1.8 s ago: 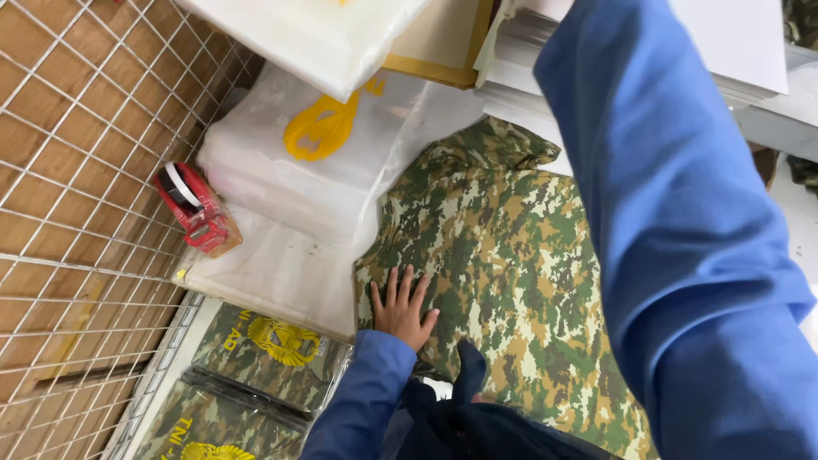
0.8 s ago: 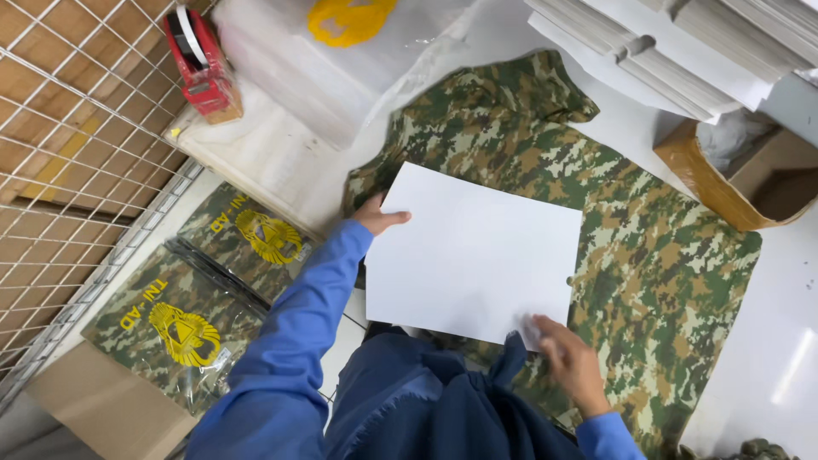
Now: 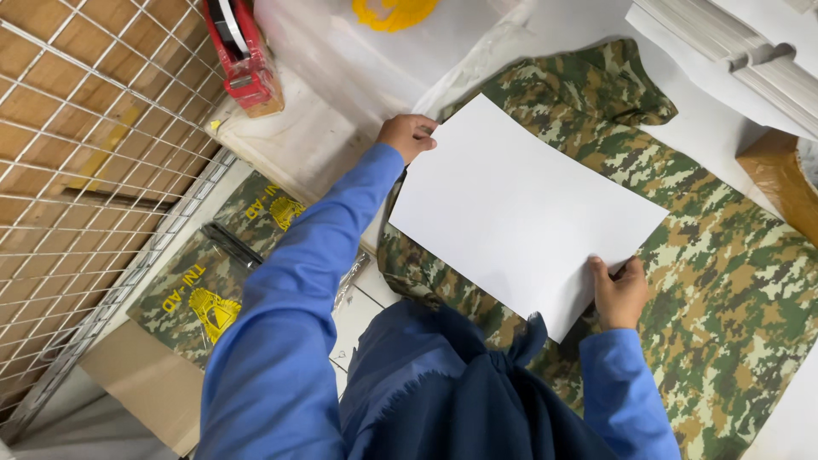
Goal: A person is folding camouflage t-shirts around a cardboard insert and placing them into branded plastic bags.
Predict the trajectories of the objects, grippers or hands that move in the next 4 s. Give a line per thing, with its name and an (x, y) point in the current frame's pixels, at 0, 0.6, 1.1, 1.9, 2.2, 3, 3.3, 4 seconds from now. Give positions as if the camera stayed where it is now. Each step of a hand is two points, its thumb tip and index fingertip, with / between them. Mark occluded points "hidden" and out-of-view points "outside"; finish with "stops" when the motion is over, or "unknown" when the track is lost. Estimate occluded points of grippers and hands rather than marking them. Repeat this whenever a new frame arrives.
camouflage t-shirt: (639, 268) (639, 268) (708, 222) (620, 305) (621, 304) (638, 300) (629, 296) (636, 291)
white cardboard insert: (524, 215) (538, 203) (535, 190) (493, 189) stops
left hand: (439, 149)/(441, 133) (490, 170)/(494, 133) (492, 170)/(496, 133) (475, 160)/(472, 176) (458, 173)/(472, 176) (489, 152)/(506, 147) (456, 236)/(472, 202) (503, 218)/(462, 213)
right hand: (596, 268)/(615, 268) (591, 258)/(632, 257) (593, 103)/(603, 91) (795, 316)/(810, 293) outside (526, 255)/(511, 241) (537, 268)/(505, 260) (532, 263)/(505, 256)

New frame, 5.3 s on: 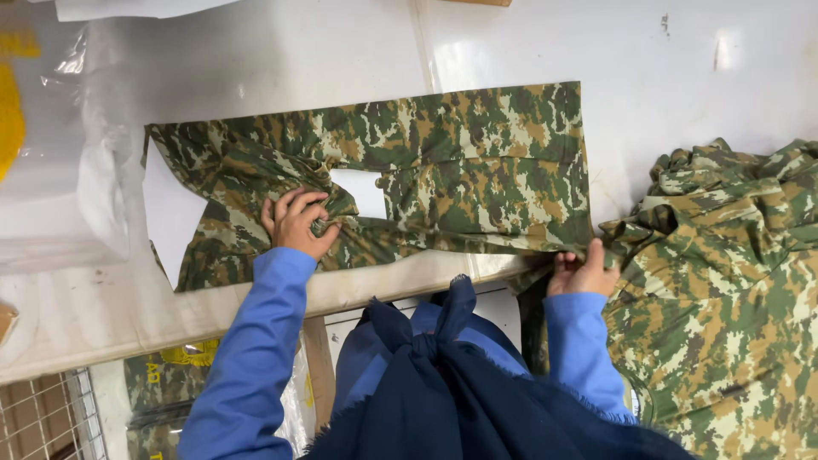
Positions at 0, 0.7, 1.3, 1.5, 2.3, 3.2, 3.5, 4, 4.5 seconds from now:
camouflage t-shirt: (409, 179) (391, 169) (370, 160) (376, 164) (367, 160) (325, 159) (307, 204) (355, 160) (371, 166)
small clear plastic clip: hidden hidden hidden hidden hidden (162, 207) (175, 204) (194, 199) (180, 194)
left hand: (336, 234)/(322, 233) (243, 202)/(217, 191) (212, 200)/(209, 206) (218, 208)/(206, 205) (223, 209)/(211, 218) (221, 206)/(208, 198) (215, 206)/(205, 202) (216, 207)/(200, 197) (370, 211)/(352, 163)
right hand: (597, 245)/(606, 259) (525, 152)/(539, 124) (188, 200)/(207, 189) (190, 193)/(201, 184) outside (179, 202)/(181, 198) (186, 198)/(177, 209) (220, 190)/(206, 179) (538, 139)/(557, 137)

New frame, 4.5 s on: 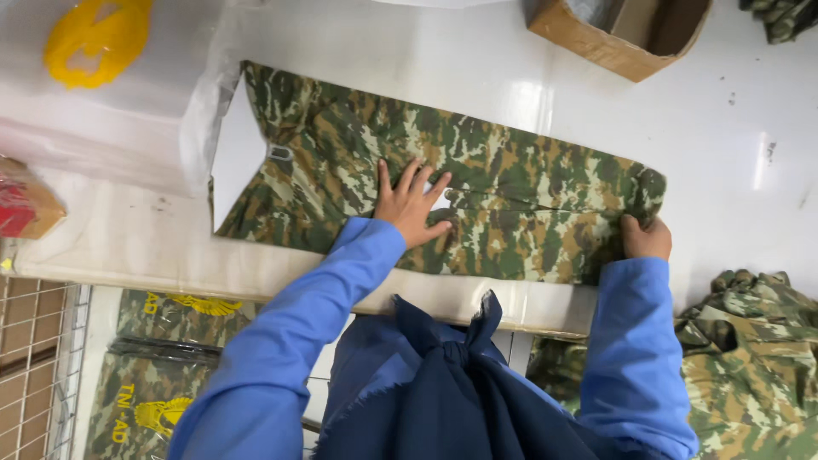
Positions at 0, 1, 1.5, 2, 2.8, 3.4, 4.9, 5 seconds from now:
camouflage t-shirt: (460, 185) (396, 205) (395, 189) (396, 196) (432, 189) (437, 182) (522, 208) (522, 208)
white cardboard insert: (236, 147) (371, 91) (380, 82) (374, 80) hidden hidden hidden hidden
left hand: (450, 230)/(450, 179) (322, 157)/(327, 118) (318, 103)/(314, 106) (307, 115)/(294, 114) (430, 311)/(439, 304) (475, 319)/(474, 286) (318, 138)/(306, 127) (342, 201)/(319, 181)
right hand: (629, 216)/(646, 220) (444, 93)/(458, 90) (446, 93)/(457, 83) (444, 98)/(455, 75) (502, 219)/(482, 211) (389, 209)/(378, 172) (354, 190)/(359, 180) (360, 190)/(360, 186)

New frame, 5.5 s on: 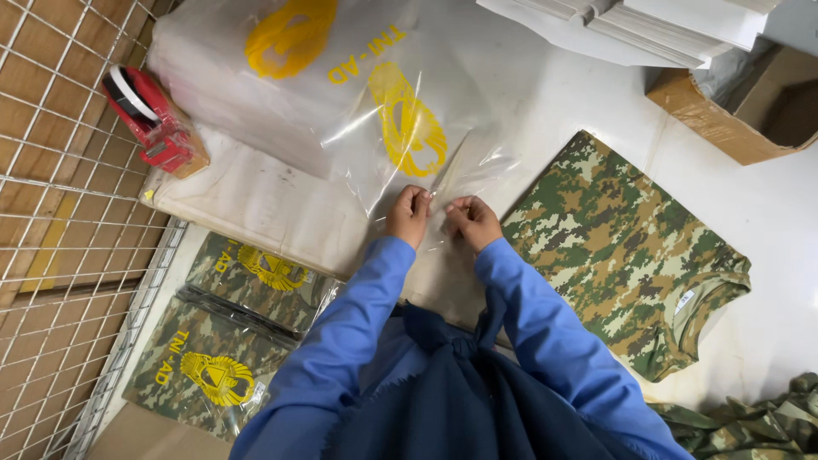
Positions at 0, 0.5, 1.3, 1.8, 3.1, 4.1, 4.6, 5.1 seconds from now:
camouflage t-shirt: (622, 252) (622, 252) (592, 248) (554, 268) (590, 205) (511, 226) (504, 240) (360, 352)
clear plastic bag with yellow logo: (409, 128) (421, 124) (452, 105) (463, 104) (471, 118) (530, 211) (512, 241) (357, 363)
left hand: (430, 196)/(432, 203) (428, 196)/(425, 196) (474, 200)/(481, 178) (487, 193)/(494, 176) (474, 229)/(463, 236) (427, 326)/(418, 331) (426, 302)/(403, 295) (378, 447)/(359, 429)
right hand: (447, 211)/(454, 210) (455, 209)/(458, 209) (629, 183)/(636, 178) (554, 212)/(557, 208) (483, 237)/(479, 202) (573, 357)/(586, 363) (608, 309)/(605, 296) (465, 334)/(445, 333)

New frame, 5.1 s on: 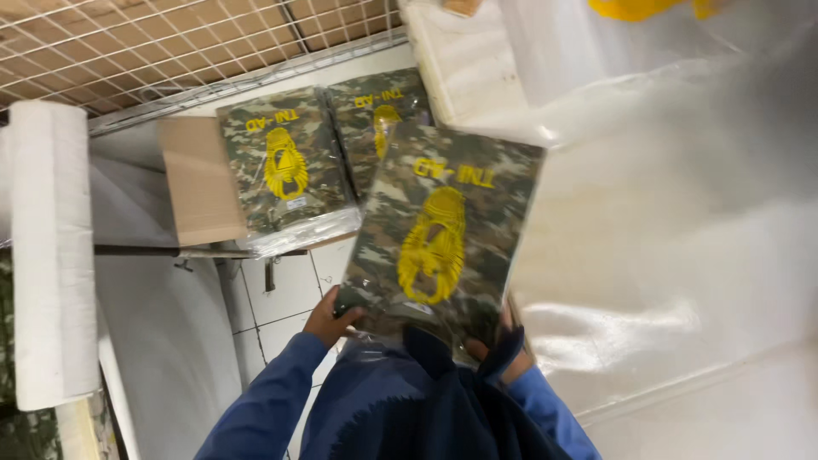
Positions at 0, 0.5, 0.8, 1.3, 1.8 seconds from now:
camouflage t-shirt: (441, 236) (356, 111) (369, 101) (387, 114) hidden
clear plastic bag with yellow logo: (437, 239) (360, 113) (373, 105) (391, 118) hidden
left hand: (366, 312)/(359, 291) (357, 191)/(340, 186) (372, 177)/(362, 154) (396, 199)/(402, 181) (552, 311)/(595, 286)
right hand: (500, 313)/(483, 299) (419, 164)/(429, 154) (389, 192)/(393, 168) (450, 304)/(449, 291) outside

